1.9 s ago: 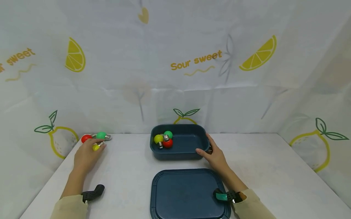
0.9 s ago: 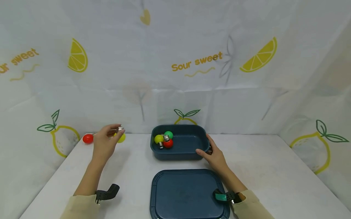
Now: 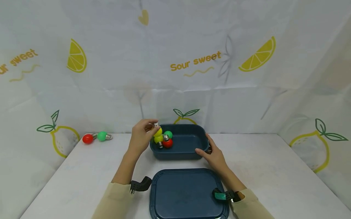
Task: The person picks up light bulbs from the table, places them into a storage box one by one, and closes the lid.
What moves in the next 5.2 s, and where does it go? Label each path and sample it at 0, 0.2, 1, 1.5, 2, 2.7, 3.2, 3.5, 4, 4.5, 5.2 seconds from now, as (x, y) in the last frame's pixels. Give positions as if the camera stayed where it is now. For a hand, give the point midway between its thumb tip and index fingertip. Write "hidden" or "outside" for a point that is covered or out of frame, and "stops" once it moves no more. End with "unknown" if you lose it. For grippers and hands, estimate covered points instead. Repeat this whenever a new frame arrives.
yellow light bulb: (157, 130) (163, 128) (176, 129) (175, 133) (176, 137) (175, 138) (176, 135) stops
left hand: (162, 125) (167, 124) (180, 126) (180, 129) (181, 134) (182, 135) (177, 131) (173, 128) (151, 123) (123, 121) (110, 129)

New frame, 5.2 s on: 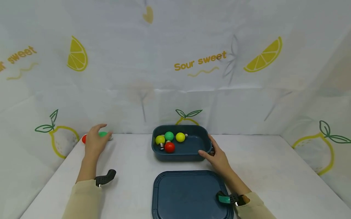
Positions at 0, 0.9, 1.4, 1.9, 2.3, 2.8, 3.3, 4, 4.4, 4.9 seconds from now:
green light bulb: (104, 135) (105, 138) (108, 140) (112, 141) (115, 143) (119, 136) (125, 131) (139, 129) (158, 130) (165, 127)
left hand: (111, 129) (113, 137) (116, 139) (121, 142) (124, 142) (129, 135) (136, 131) (150, 128) (170, 130) (177, 125)

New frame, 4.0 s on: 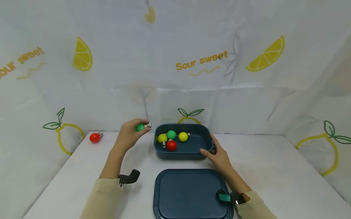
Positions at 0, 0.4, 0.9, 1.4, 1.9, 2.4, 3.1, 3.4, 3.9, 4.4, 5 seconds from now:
green light bulb: (141, 127) (159, 128) (167, 125) (173, 130) (177, 133) (175, 135) (176, 139) stops
left hand: (153, 126) (171, 129) (179, 124) (182, 126) (184, 130) (181, 131) (182, 134) (183, 136) (182, 137) (182, 137) (170, 125)

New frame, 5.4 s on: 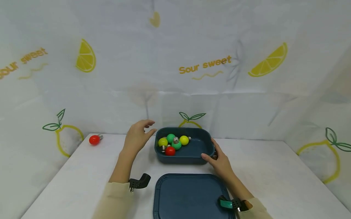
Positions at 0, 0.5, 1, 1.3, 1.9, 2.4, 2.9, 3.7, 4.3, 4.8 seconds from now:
red light bulb: (95, 140) (95, 140) (95, 140) (95, 140) (96, 140) (95, 140) (95, 142) (96, 145) (99, 146) (106, 143)
left hand: (159, 127) (129, 129) (105, 131) (108, 135) (101, 137) (97, 139) (101, 141) (104, 143) (106, 145) (113, 143)

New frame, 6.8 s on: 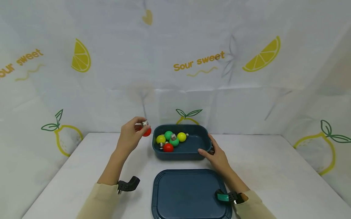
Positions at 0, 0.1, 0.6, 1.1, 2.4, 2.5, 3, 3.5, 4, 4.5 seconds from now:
red light bulb: (146, 130) (150, 129) (163, 126) (172, 131) (178, 142) (177, 143) (175, 144) (174, 144) stops
left hand: (151, 124) (155, 123) (169, 120) (178, 126) (183, 138) (183, 139) (181, 140) (179, 139) (177, 137) (178, 136)

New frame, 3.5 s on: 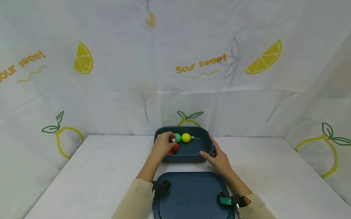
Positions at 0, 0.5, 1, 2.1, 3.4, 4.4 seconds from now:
left hand: (181, 141) (179, 139) (179, 138) (169, 136) (159, 186) (165, 194)
right hand: (210, 145) (210, 145) (210, 144) (217, 137) (224, 184) (225, 192)

